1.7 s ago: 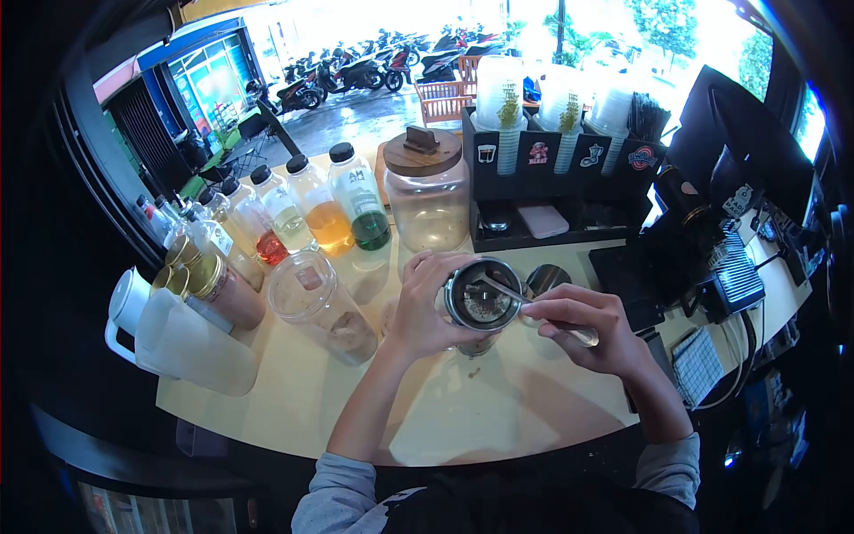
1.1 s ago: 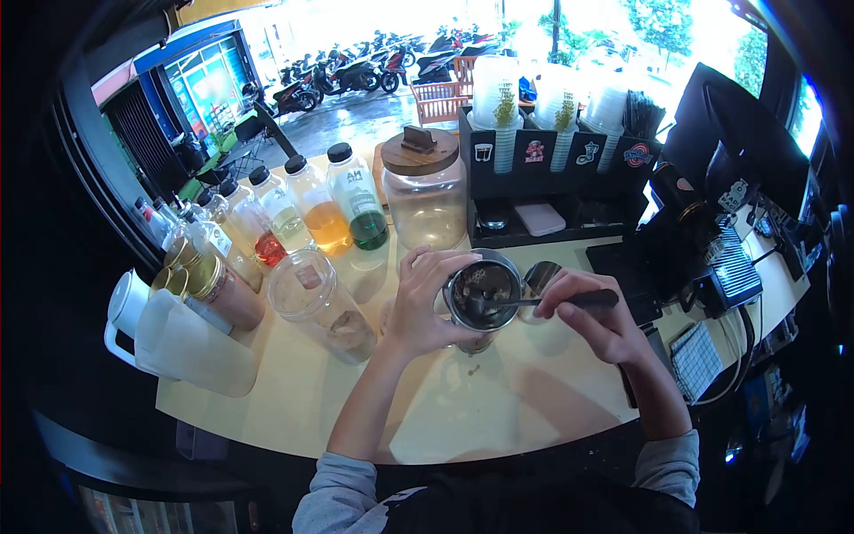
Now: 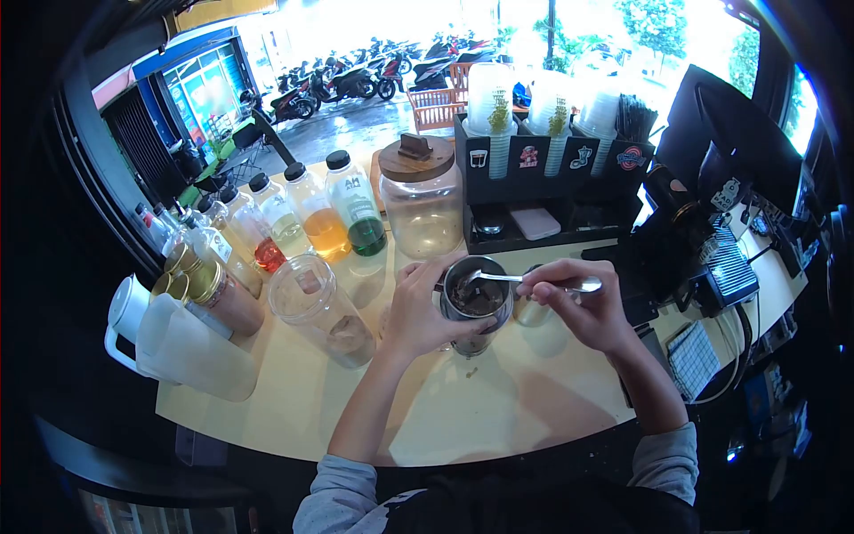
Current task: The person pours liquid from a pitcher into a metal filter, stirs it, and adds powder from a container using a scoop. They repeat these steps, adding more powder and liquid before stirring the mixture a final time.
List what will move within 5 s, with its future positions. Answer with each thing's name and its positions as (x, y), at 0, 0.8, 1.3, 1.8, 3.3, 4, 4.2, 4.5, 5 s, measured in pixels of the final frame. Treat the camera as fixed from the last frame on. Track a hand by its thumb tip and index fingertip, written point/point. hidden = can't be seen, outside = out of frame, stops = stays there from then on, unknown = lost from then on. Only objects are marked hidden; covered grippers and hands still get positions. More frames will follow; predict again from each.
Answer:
metal spoon: (526, 279) (493, 285) (452, 256) (433, 252) (435, 255) (434, 251) (437, 251) (441, 253) (443, 254)
small steel pitcher: (532, 299) (532, 299) (540, 297) (546, 251) (498, 247) (518, 240) (508, 247) (500, 245) (505, 239)
left hand: (482, 324)/(463, 255) (484, 289)/(489, 276) (460, 261)/(453, 255) (435, 248)/(425, 243) (436, 248)/(422, 246) (437, 250)/(424, 247) (440, 251)/(427, 249) stops
right hand: (533, 290)/(527, 281) (528, 291)/(521, 260) (565, 298)/(563, 305) (566, 225)/(579, 233) (498, 240)/(525, 222) (519, 235)/(552, 217) (513, 238)/(547, 220) (493, 236)/(528, 217) (507, 237)/(524, 219)

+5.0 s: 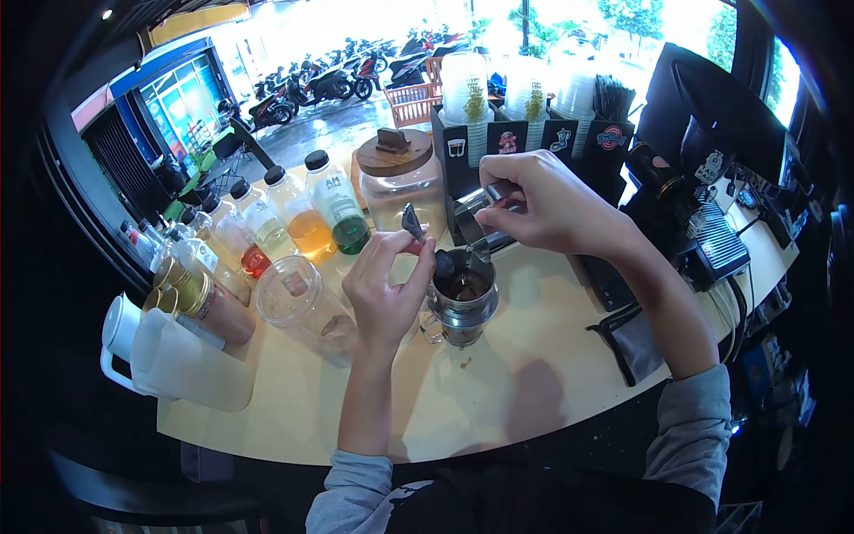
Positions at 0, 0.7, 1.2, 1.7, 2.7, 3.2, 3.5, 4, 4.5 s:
metal spoon: (426, 243) (428, 252) (448, 275) (507, 296) (499, 292) (512, 289) (504, 305) (528, 295) (535, 274)
small steel pitcher: (486, 222) (541, 246) (543, 285) (569, 284) stops
left hand: (428, 244)/(415, 241) (441, 258)/(430, 252) (454, 287)/(455, 273) (496, 300)/(497, 282) (480, 309)/(453, 247) (474, 311)/(456, 242) (476, 312)/(459, 244) (478, 316)/(469, 246) (469, 313)/(464, 248)
right hand: (489, 221)/(504, 201) (552, 230)/(571, 233) (560, 264)/(568, 274) (534, 307)/(532, 275) (524, 333)/(519, 314) (531, 340)/(533, 324) (524, 358)/(527, 337) (554, 310)/(547, 298) (564, 251)/(548, 262)

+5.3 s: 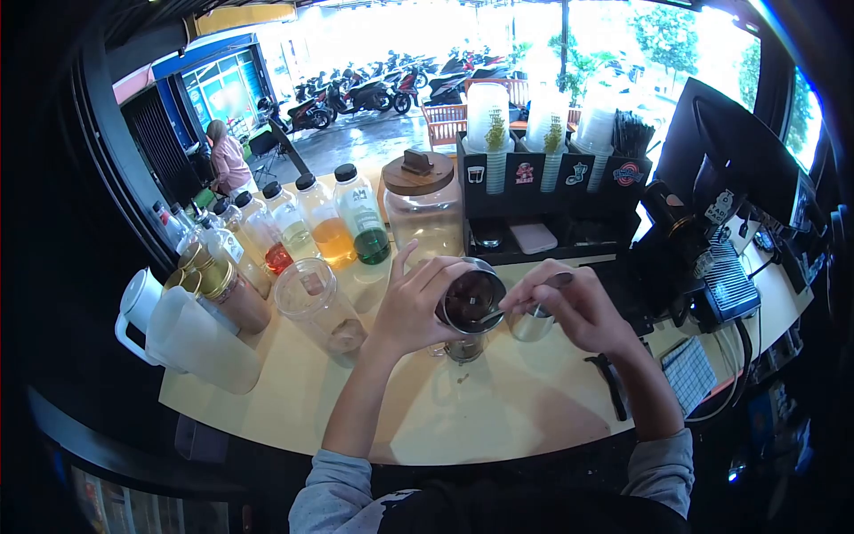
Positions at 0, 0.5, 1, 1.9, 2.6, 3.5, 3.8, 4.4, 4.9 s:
metal spoon: (520, 302) (519, 286) (520, 297) (525, 318) (516, 306) (485, 305) (489, 309) (436, 266) (430, 263)
small steel pitcher: (531, 319) (531, 319) (531, 319) (531, 319) (531, 319) (531, 319) (531, 319) (542, 308) (532, 252)
left hand: (474, 327)/(471, 269) (470, 328)/(465, 267) (473, 328)/(469, 264) (479, 328)/(468, 264) (469, 320)/(450, 256) (474, 324)/(468, 278) (472, 306)/(476, 295) (436, 265)/(427, 265) (435, 262)/(422, 265)
right hand: (539, 279)/(525, 291) (534, 263)/(522, 278) (529, 284)/(522, 286) (522, 322)/(525, 314) (530, 320)/(526, 308) (493, 327)/(484, 306) (512, 317)/(503, 290) (562, 306)/(560, 316) (545, 230)/(558, 237)

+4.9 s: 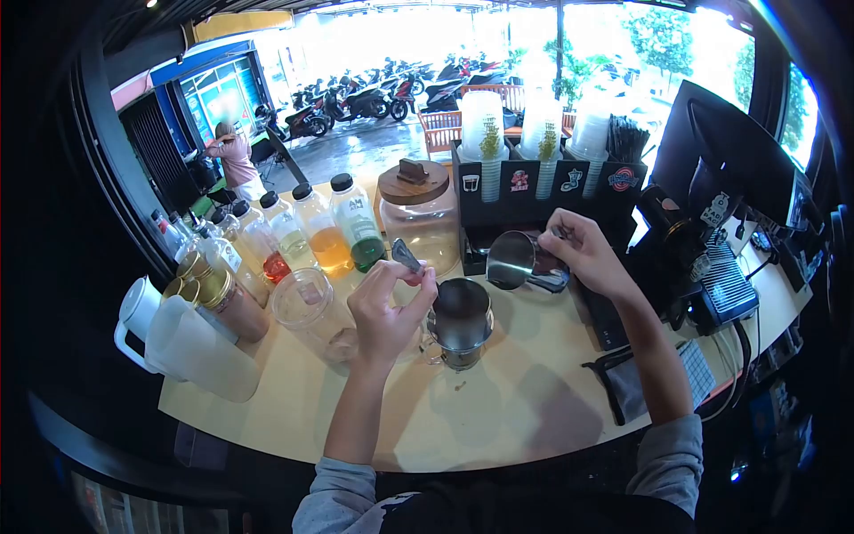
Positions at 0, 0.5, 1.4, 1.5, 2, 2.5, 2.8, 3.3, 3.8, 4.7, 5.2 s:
metal spoon: (424, 274) (419, 273) (416, 275) (416, 274) (440, 328) (445, 349) stops
small steel pitcher: (524, 262) (485, 255) (452, 260) (451, 261) (490, 259) (550, 302) (553, 350) (322, 468) (234, 454) (280, 434) (287, 435)
translucent plastic jug: (200, 350) (200, 350) (200, 350) (200, 350) (200, 350) (200, 350) (200, 350) (200, 350) (206, 343) (243, 366) (253, 370)
left hand: (429, 272)/(416, 275) (422, 273)/(409, 275) (420, 271)/(407, 274) (419, 271)/(408, 275) (446, 320)/(442, 313) (445, 337)/(444, 323) (415, 346)/(412, 315) (196, 390)/(172, 374) (149, 330)/(157, 316) (207, 358)/(204, 342) (219, 362)/(217, 345)
right hand: (539, 238)/(553, 244) (490, 239)/(515, 230) (459, 255)/(481, 234) (461, 255)/(480, 234) (510, 235)/(534, 226) (573, 270)/(586, 268) (580, 317)/(589, 319) (396, 429)/(408, 429) (302, 416)/(310, 424) (343, 405)/(354, 415) (349, 407)/(356, 414)

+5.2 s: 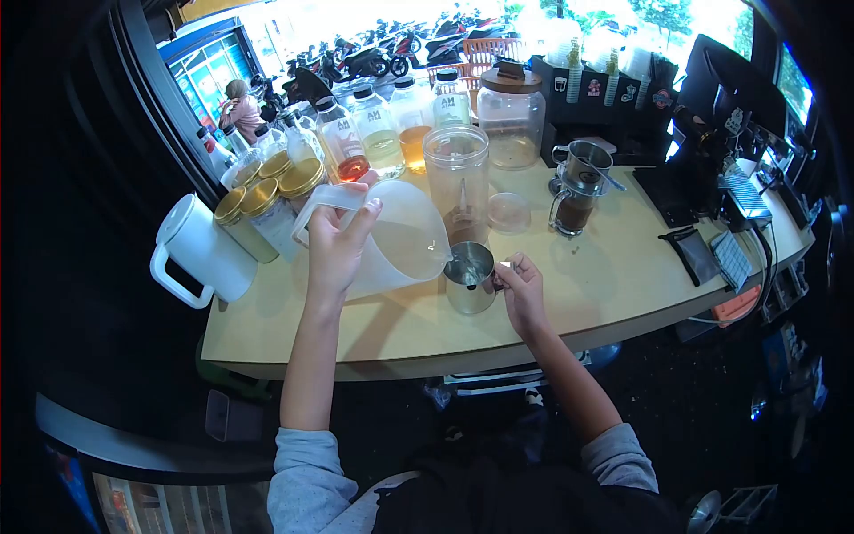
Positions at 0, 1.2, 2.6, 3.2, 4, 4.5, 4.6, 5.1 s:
metal spoon: (607, 178) (607, 178) (607, 178) (607, 178) (607, 178) (607, 178) (603, 176) (600, 150)
small steel pitcher: (470, 276) (471, 277) (455, 265) (373, 255) (550, 257) (666, 180) (664, 164) (637, 129)
translucent plastic jug: (379, 240) (378, 240) (355, 231) (282, 251) (276, 256) stops
left hand: (375, 201)/(367, 186) (375, 200)/(365, 186) (331, 194)/(322, 182) (210, 229)/(225, 216) (425, 254)/(400, 222) (595, 199)/(603, 165) (594, 195)/(603, 167) (596, 152)/(601, 143)
right hand: (497, 264)/(507, 270) (499, 265)/(508, 274) (484, 250)/(494, 260) (403, 230)/(418, 239) (587, 240)/(593, 248) (690, 172)/(697, 180) (687, 155)/(694, 161) (649, 117)/(658, 121)

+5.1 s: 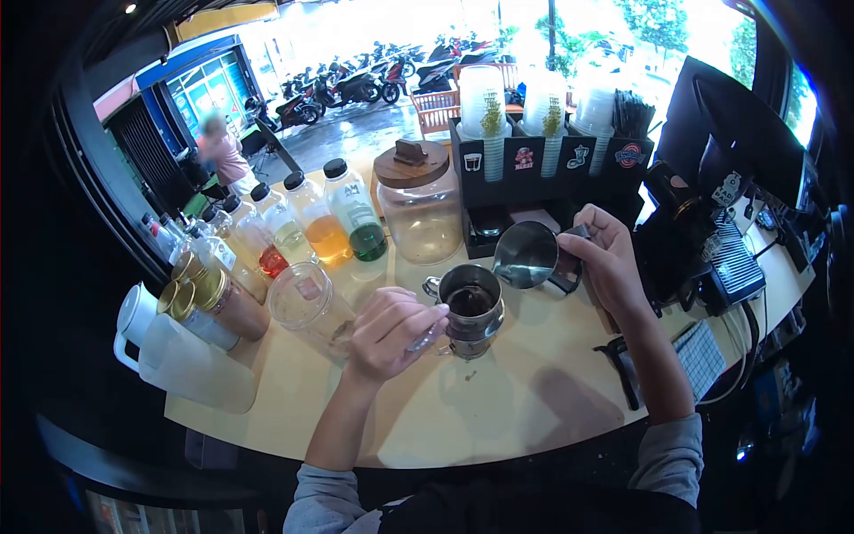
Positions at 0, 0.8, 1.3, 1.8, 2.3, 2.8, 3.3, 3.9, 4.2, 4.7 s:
metal spoon: (435, 327) (416, 270) (416, 271) (429, 276) (443, 292) (430, 281) (439, 291) (504, 316) (493, 308) (507, 321)
small steel pitcher: (536, 258) (504, 247) (519, 241) (504, 245) (539, 264) (554, 319) (536, 319) (517, 351) stops
left hand: (444, 317)/(446, 309) (409, 262)/(405, 248) (411, 266)/(412, 250) (430, 279)/(429, 263) (453, 289)/(451, 281) (427, 281)/(426, 274) (431, 290)/(438, 283) (447, 288)/(444, 271) (433, 280)/(439, 284) (436, 277)/(442, 284)
right hand: (561, 235)/(580, 237) (509, 224)/(534, 221) (526, 221)/(548, 217) (511, 228)/(536, 223) (552, 244)/(580, 244) (578, 300)/(590, 307) (565, 309)/(569, 308) (516, 321)/(514, 309) (504, 324)/(500, 311) (519, 340)/(515, 334)

